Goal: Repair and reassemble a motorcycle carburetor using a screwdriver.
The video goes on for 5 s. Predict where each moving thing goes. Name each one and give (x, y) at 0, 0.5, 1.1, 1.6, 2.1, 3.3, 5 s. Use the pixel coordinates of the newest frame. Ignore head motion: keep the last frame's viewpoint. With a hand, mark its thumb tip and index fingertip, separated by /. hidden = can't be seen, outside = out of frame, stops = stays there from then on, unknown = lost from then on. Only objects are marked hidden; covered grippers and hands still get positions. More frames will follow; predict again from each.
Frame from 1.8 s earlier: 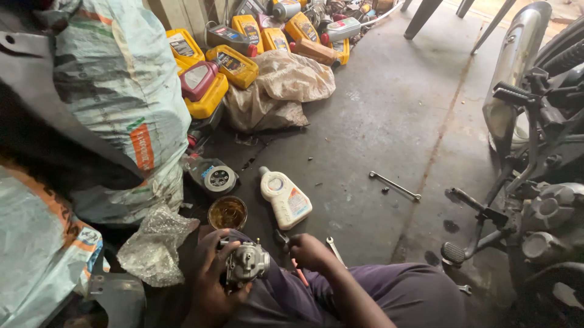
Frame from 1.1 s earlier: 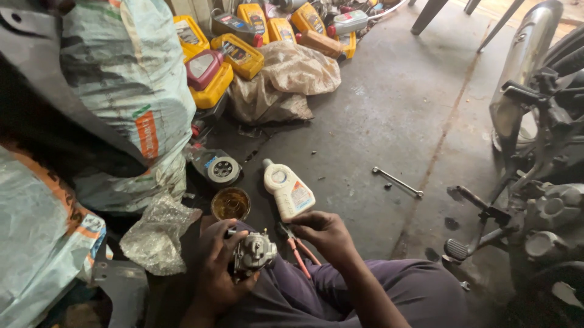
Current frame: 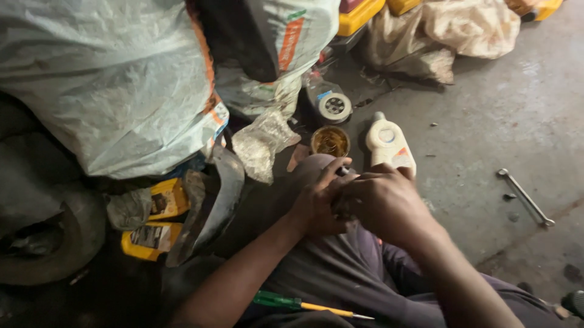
silver metal carburetor: (344, 204) hidden hidden hidden (344, 190) (345, 196) (338, 180)
green-handled screwdriver with yellow shaft: (304, 306) (304, 306) (304, 306) (304, 306) (304, 306) (444, 179) hidden
left hand: (353, 218)/(354, 173) (342, 224)/(340, 170) (341, 217)/(342, 177) (347, 211)/(352, 179) (343, 211)/(341, 169) (346, 215)/(343, 171) (338, 187)/(331, 157)
right hand: (346, 206)/(336, 202) (333, 214)/(333, 205) (326, 196)/(340, 174) (338, 208)/(338, 186) (339, 266)/(331, 254) (449, 175)/(450, 158) (382, 250)/(377, 246)

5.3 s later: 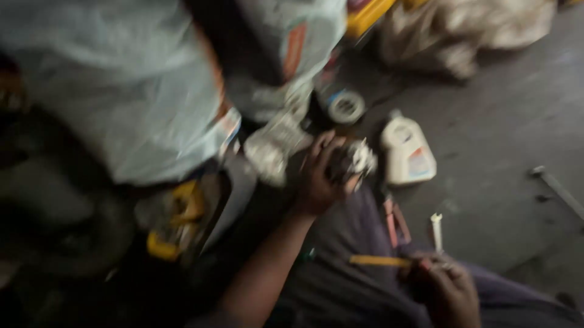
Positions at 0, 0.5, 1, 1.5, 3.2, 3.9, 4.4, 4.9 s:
silver metal carburetor: (352, 161) (341, 152) (342, 150) (344, 153) (326, 202) (342, 211) (342, 213) (325, 225)
green-handled screwdriver with yellow shaft: (360, 260) (334, 255) (339, 250) (329, 254) hidden (408, 205) (400, 207) (366, 235)
left hand: (356, 175)/(338, 138) (345, 166)/(327, 132) (344, 167)/(328, 132) (346, 170)/(331, 135) (322, 213)/(321, 177) (342, 229)/(341, 189) (341, 232)/(339, 191) (330, 241)/(329, 203)
right hand: (423, 263)/(409, 259) (394, 254)/(383, 250) (403, 255)/(390, 252) (375, 264)/(374, 261) unknown

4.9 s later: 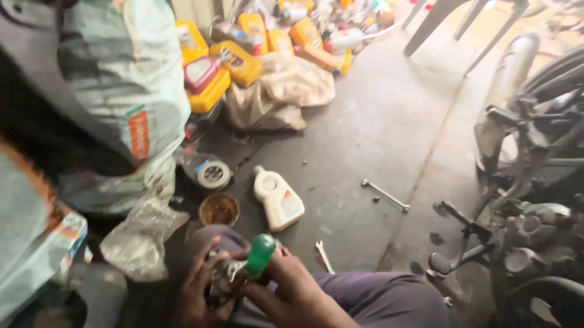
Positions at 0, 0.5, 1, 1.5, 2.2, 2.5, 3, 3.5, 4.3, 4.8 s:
silver metal carburetor: (226, 279) (229, 279) (232, 280) (232, 279) (233, 279) (235, 277) (245, 261) (248, 270) stops
green-handled screwdriver with yellow shaft: (253, 271) (271, 266) (274, 268) (266, 269) (276, 265) (273, 263) (330, 202) (310, 216) (299, 222) (288, 228)
left hand: (237, 293)/(223, 255) (237, 293)/(228, 256) (224, 279)/(227, 257) (221, 283)/(226, 256) (222, 273)/(230, 260) (236, 287)/(229, 253) (248, 287)/(242, 249) (248, 292)/(245, 247) stops
right hand: (246, 289)/(245, 266) (258, 291)/(248, 271) (264, 291)/(255, 273) (259, 290)/(254, 277) (259, 291)/(255, 271) (265, 284)/(255, 272) (309, 241)/(294, 224) (292, 234)/(287, 208) (285, 239)/(280, 218) (273, 244)/(272, 230)

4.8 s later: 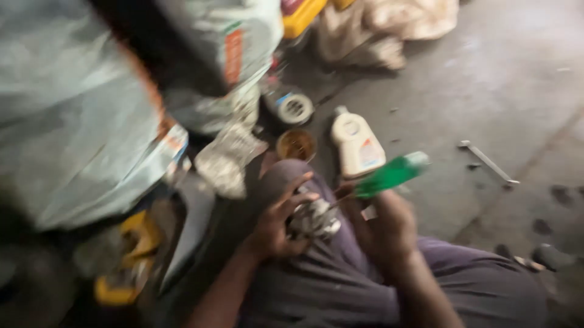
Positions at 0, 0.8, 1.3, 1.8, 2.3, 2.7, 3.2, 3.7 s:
silver metal carburetor: (313, 220) (301, 230) (296, 220) (301, 227) (303, 230) (301, 230) (312, 213) (315, 215)
green-handled screwdriver with yellow shaft: (365, 189) (349, 194) (346, 202) (344, 195) (337, 197) (351, 197) (387, 165) (368, 177)
left hand: (310, 241)/(312, 199) (296, 242)/(300, 207) (290, 207)/(291, 192) (293, 222)/(299, 206) (292, 235)/(299, 208) (297, 234)/(298, 205) (310, 238)/(315, 199) (318, 234)/(312, 189)
right hand: (346, 201)/(347, 188) (337, 213)/(330, 195) (331, 219)/(328, 208) (332, 212)/(334, 202) (329, 213)/(338, 204) (339, 212)/(331, 202) (370, 197)/(363, 186) (343, 194)/(341, 177)

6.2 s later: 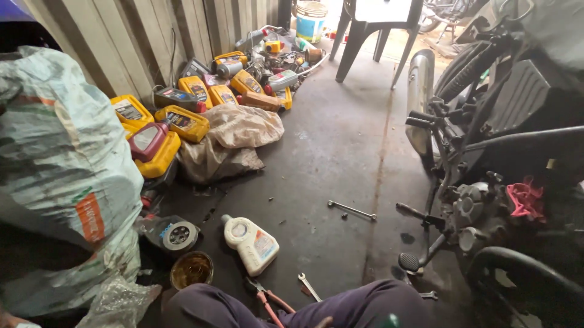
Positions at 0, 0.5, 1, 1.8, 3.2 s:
green-handled screwdriver with yellow shaft: hidden hidden outside (348, 323) (302, 298)

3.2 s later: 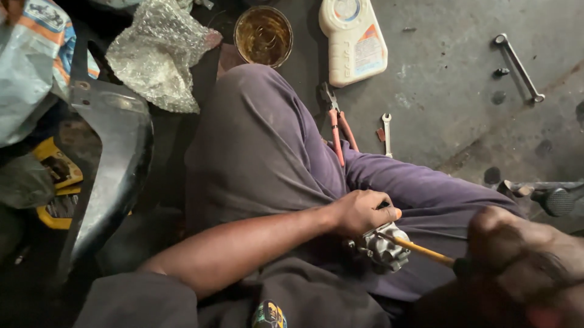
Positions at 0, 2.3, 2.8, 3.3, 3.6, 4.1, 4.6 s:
silver metal carburetor: (383, 247) hidden hidden hidden (351, 213) (373, 214) (374, 215)
green-handled screwdriver with yellow shaft: (458, 265) hidden hidden (464, 303) (531, 308) (498, 272) (490, 265)

